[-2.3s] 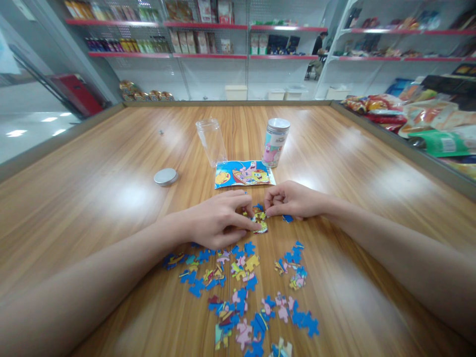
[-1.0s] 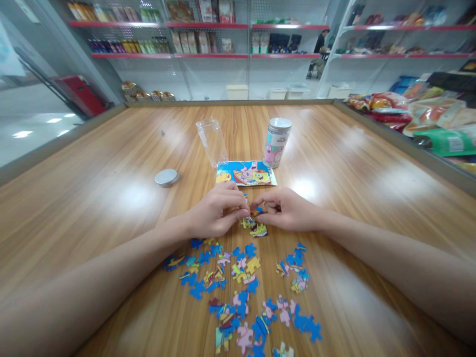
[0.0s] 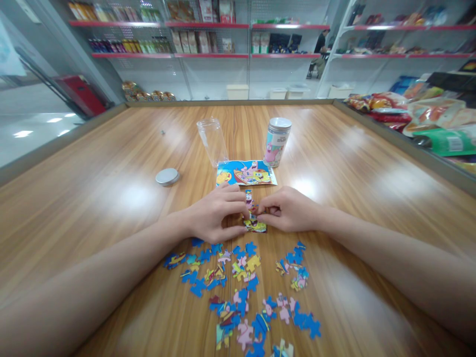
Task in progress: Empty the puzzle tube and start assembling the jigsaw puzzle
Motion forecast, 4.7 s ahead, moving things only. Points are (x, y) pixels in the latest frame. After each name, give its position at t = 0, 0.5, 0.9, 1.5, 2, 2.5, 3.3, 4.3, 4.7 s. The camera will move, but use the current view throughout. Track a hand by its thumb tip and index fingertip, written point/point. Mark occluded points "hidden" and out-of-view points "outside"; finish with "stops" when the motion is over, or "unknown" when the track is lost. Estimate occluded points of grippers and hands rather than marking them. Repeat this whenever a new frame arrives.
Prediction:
left hand: (246, 231)/(247, 223) (244, 231)/(246, 224) (246, 233)/(247, 225) (229, 224)/(254, 233) (234, 220)/(251, 228) (242, 206)/(255, 200) (180, 194)/(154, 204) (182, 257)/(182, 254) (191, 262)/(185, 258)
right hand: (261, 219)/(259, 219) (261, 230)/(262, 219) (261, 230)/(266, 220) (260, 230)/(260, 219) (260, 230)/(260, 219) (263, 214)/(265, 215) (305, 188)/(306, 198) (301, 263)/(297, 264) (298, 259)/(293, 263)

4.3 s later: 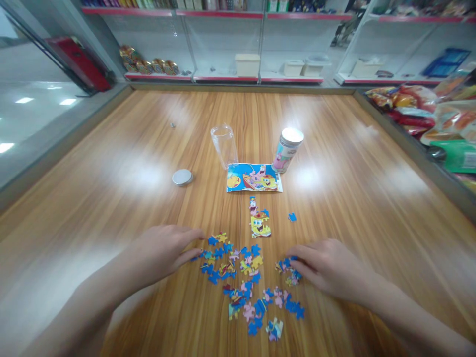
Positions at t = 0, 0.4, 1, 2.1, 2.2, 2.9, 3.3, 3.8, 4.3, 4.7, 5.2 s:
left hand: (198, 251)/(198, 247) (206, 255)/(200, 250) (215, 257)/(209, 258) (232, 295)/(243, 286) (235, 299)/(249, 286) (233, 283)/(236, 282) unknown
right hand: (296, 263)/(292, 262) (293, 260)/(288, 261) (289, 268)/(284, 264) (288, 295)/(280, 289) (288, 294)/(277, 282) (294, 291)/(294, 297) (297, 287)/(303, 297) (283, 340)/(270, 323) (280, 313)/(281, 308) (285, 296)/(289, 297) (281, 303)/(288, 302)

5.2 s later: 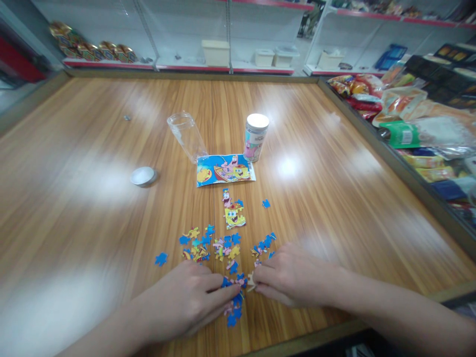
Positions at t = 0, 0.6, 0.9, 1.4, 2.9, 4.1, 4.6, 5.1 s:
small yellow puzzle piece: hidden hidden hidden hidden (247, 261) (246, 232) (247, 226) (242, 217)
left hand: (227, 300)/(241, 288) (218, 290)/(223, 290) (216, 290)/(228, 282) (216, 288)/(222, 286) (223, 209)/(226, 210) (229, 222)/(243, 215) (231, 217)/(239, 214) (231, 218)/(237, 212)
right hand: (259, 287)/(266, 284) (260, 285)/(266, 283) (261, 274)/(263, 276) (263, 270)/(267, 269) (246, 254)/(256, 254) (249, 239)/(251, 227) (250, 228)/(251, 223) (245, 221)/(245, 214)

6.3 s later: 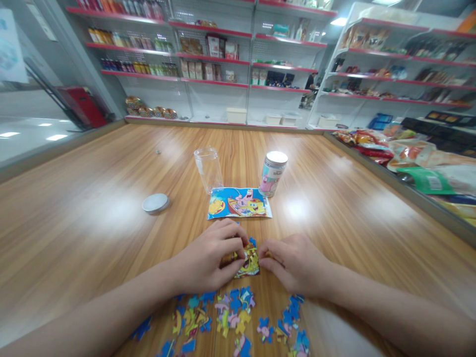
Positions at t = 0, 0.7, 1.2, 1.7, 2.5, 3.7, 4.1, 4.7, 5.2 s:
left hand: (243, 260)/(243, 262) (243, 261)/(243, 263) (242, 262)/(245, 263) (244, 262)/(245, 264) (244, 261)/(247, 261) (238, 265)/(255, 250) (245, 274)/(253, 229) (247, 277)/(254, 235) (246, 275)/(251, 250)
right hand: (263, 261)/(262, 258) (265, 263)/(255, 257) (262, 260)/(257, 249) (267, 263)/(254, 258) (272, 268)/(257, 264) (270, 267)/(255, 260) (258, 280)/(257, 250) (257, 275)/(255, 250) (257, 276)/(256, 262)

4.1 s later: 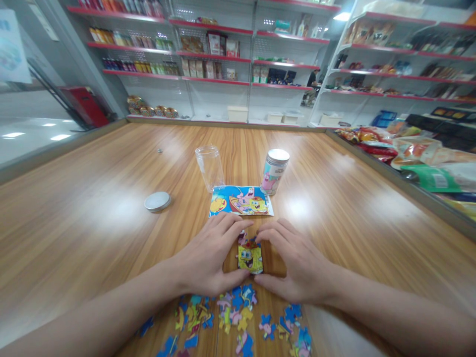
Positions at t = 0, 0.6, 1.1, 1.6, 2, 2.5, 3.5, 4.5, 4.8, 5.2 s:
left hand: (246, 272)/(255, 228) (248, 276)/(256, 234) (248, 273)/(253, 248) (248, 274)/(251, 248) (249, 274)/(252, 248) (249, 278)/(254, 247) (249, 278)/(251, 248) (251, 271)/(255, 232) stops
right hand: (260, 278)/(259, 248) (259, 273)/(257, 249) (259, 275)/(258, 260) (260, 273)/(253, 247) (261, 273)/(255, 248) (260, 273)/(255, 249) (259, 273)/(257, 250) (261, 272)/(257, 248) (264, 275)/(255, 250) (263, 278)/(255, 251)

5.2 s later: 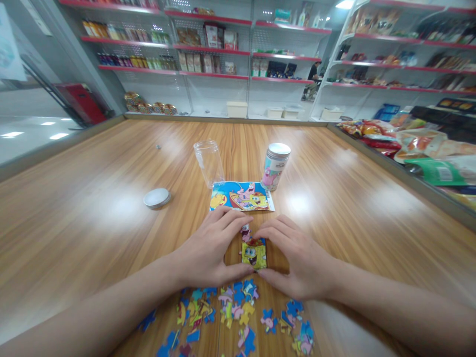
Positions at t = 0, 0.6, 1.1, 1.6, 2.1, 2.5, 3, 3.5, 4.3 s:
small yellow puzzle piece: (261, 253) (263, 256) (263, 259) (263, 260) (262, 260) (262, 259) (263, 262) (263, 263) (263, 258)
left hand: (254, 270)/(257, 225) (250, 256)/(249, 238) (243, 250)/(249, 240) (243, 252)/(251, 241) (242, 259)/(255, 254) (244, 266)/(256, 267) stops
right hand: (264, 272)/(256, 246) (264, 276)/(249, 247) (264, 279)/(252, 254) (265, 277)/(258, 260) (264, 276)/(270, 269) (264, 275)/(269, 269) (264, 276)/(265, 265) (264, 275)/(264, 267) (271, 267)/(280, 274)

